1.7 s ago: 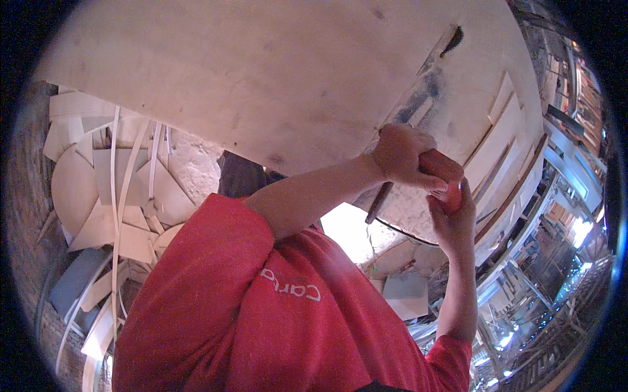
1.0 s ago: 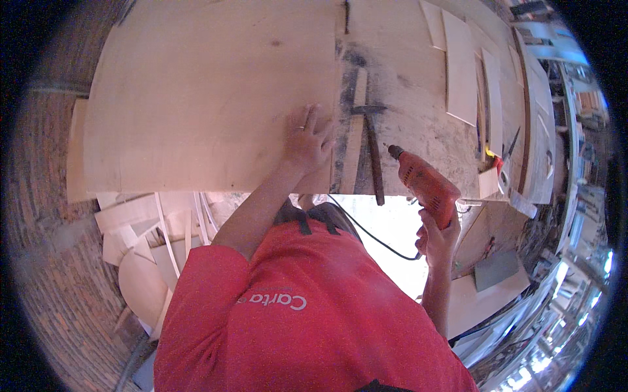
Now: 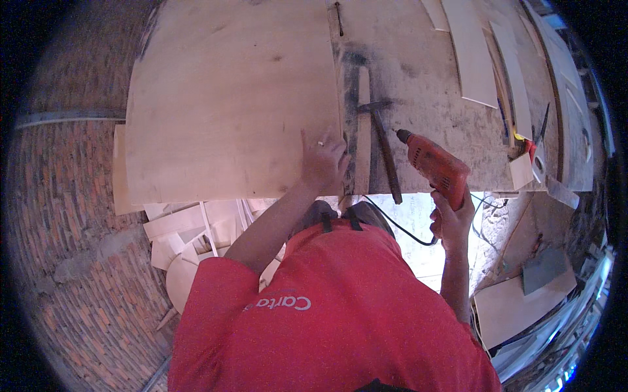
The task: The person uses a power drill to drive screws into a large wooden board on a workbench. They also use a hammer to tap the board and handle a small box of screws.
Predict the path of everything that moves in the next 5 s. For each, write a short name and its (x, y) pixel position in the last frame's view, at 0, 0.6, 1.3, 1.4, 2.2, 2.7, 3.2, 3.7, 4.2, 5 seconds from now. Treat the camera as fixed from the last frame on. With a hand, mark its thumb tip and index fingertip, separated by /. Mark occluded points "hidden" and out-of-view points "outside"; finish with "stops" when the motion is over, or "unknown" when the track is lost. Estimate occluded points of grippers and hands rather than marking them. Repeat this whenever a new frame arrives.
orange corded power drill: (437, 167) (451, 166) (422, 183) (415, 187) (244, 164) (277, 141) (283, 143) stops
left hand: (349, 160)/(342, 138) (345, 140)/(336, 114) (294, 134)/(291, 133) (295, 132)/(292, 131) (222, 179)/(223, 174) (182, 213)/(183, 206) (187, 195)/(189, 199) (232, 245)/(233, 249) (269, 218)/(271, 214) (361, 244)/(361, 236)
right hand: (437, 192)/(447, 179) (442, 192)/(451, 185) (437, 213)/(452, 201) (433, 216)/(449, 205) (323, 147)/(320, 154) (339, 135)/(346, 127) (360, 159)/(367, 148) (353, 201)/(360, 191) (361, 271)/(365, 270) (321, 330)/(320, 330)

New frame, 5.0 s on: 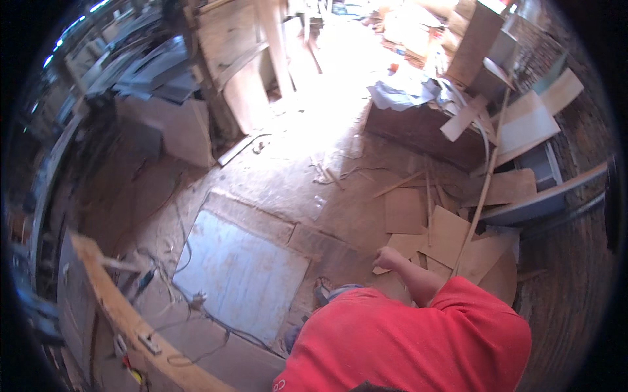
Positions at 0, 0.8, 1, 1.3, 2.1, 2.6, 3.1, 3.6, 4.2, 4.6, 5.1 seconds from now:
small open screw box: hidden (452, 101) (452, 101) (452, 101) (422, 73) (338, 79) (278, 147) (259, 220) (310, 341) outside outside
left hand: (291, 345)/(290, 346) (271, 197)/(267, 203) (301, 149)/(297, 155) (334, 150)/(328, 155) (380, 111)/(369, 116) (344, 87)/(317, 95) (292, 143)/(273, 167) (269, 213)/(267, 246) (317, 335)/(332, 350) outside outside
right hand: (384, 268)/(386, 264) (400, 253)/(402, 257) (407, 225)/(408, 229) (442, 128)/(445, 131) (425, 83)/(427, 85) (362, 90)/(355, 85) (295, 141)/(292, 143) (245, 194)/(239, 201) (256, 264)/(251, 267) (250, 306)/(247, 307) outside

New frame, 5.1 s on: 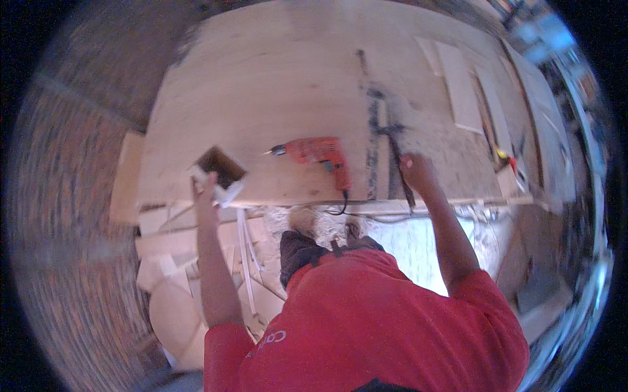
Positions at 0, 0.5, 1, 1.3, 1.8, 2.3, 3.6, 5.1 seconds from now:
hammer with dark wooden handle: (397, 160) (397, 160) (397, 160) (397, 160) (397, 160) (397, 160) (397, 160) (407, 131)
small open screw box: (220, 174) (226, 101) (238, 89) (262, 81) (261, 80) (265, 77) (221, 80) (214, 78)
left hand: (210, 180)/(191, 180) (214, 99)/(212, 98) (240, 81)/(239, 83) (269, 90)/(251, 63) (268, 94)/(255, 62) (266, 98)/(267, 64) (205, 73)/(212, 80) (232, 141)/(231, 135)
right hand: (403, 163)/(403, 159) (417, 152)/(423, 151) (418, 166)/(418, 165) (419, 177)/(418, 176) (417, 190)/(416, 191) (406, 198)/(407, 198) (373, 327)/(379, 326) (410, 152)/(416, 152)

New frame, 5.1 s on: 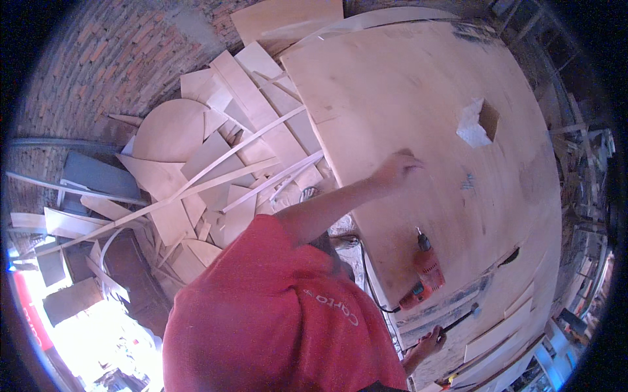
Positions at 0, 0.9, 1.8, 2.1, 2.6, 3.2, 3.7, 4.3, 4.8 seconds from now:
orange corded power drill: (427, 269) (427, 269) (427, 269) (427, 269) (425, 267) (433, 213) (346, 104) (343, 103) (345, 95)
hammer with dark wooden handle: (457, 321) (349, 131) (360, 132) (376, 164) stops
left hand: (414, 167)/(421, 162) (326, 120)/(329, 110) (325, 121)/(327, 107) (307, 113)/(296, 99) (306, 109)/(302, 104) (312, 121)/(307, 112) (334, 129)/(333, 121) (335, 128)/(335, 121) (339, 104)/(338, 84)
right hand: (440, 325)/(441, 327) (356, 174)/(366, 164) (363, 168)/(373, 158) (441, 265)/(448, 272) (430, 287)/(418, 283) (430, 254)/(444, 246) (362, 147)/(388, 133) (366, 141)/(381, 112) (358, 122)/(375, 94)

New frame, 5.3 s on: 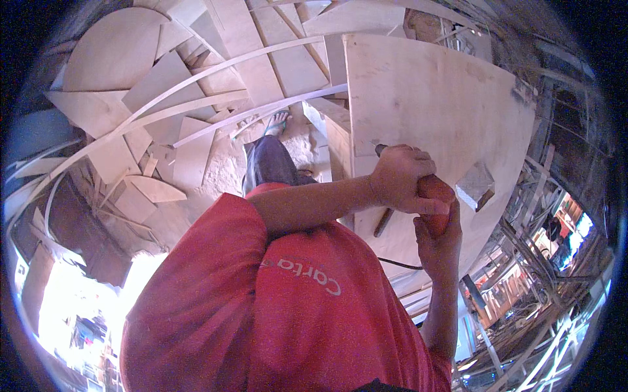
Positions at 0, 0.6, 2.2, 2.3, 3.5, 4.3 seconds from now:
orange corded power drill: (430, 194) (428, 189) (399, 245) stops
hammer with dark wooden handle: (384, 220) (384, 220) (384, 220) (384, 220) (384, 220) (389, 190)
small open screw box: (476, 186) (476, 186) (476, 186) (476, 186) (466, 178) (494, 197)
left hand: (438, 214)/(421, 178) (436, 210)/(420, 174) (395, 159)/(401, 154) (394, 161)/(401, 156) (461, 73)/(455, 68) (463, 121)/(467, 117)
right hand: (420, 218)/(442, 189) (419, 214)/(438, 187) (428, 196)/(428, 194) (428, 195)/(427, 193) (455, 186)/(455, 187) (371, 216)/(378, 209)

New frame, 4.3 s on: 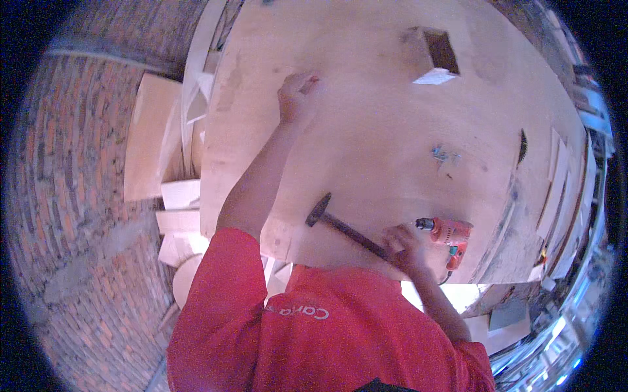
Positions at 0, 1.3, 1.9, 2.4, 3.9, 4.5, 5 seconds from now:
orange corded power drill: (449, 233) (449, 233) (449, 233) (449, 234) (381, 42) stops
hammer with dark wooden handle: (348, 231) (355, 69) (383, 107) stops
left hand: (317, 82)/(313, 73) (329, 76)/(324, 67) (309, 82)/(304, 68) (306, 162)/(305, 150) (375, 7)/(381, 33) (385, 5)/(380, 29) (385, 7)/(384, 33)
right hand: (388, 240)/(388, 228) (363, 97)/(366, 76) (453, 180)/(467, 172) (440, 253)/(443, 248) (387, 62)/(386, 44) (382, 57)/(382, 36) (383, 57)/(383, 36)

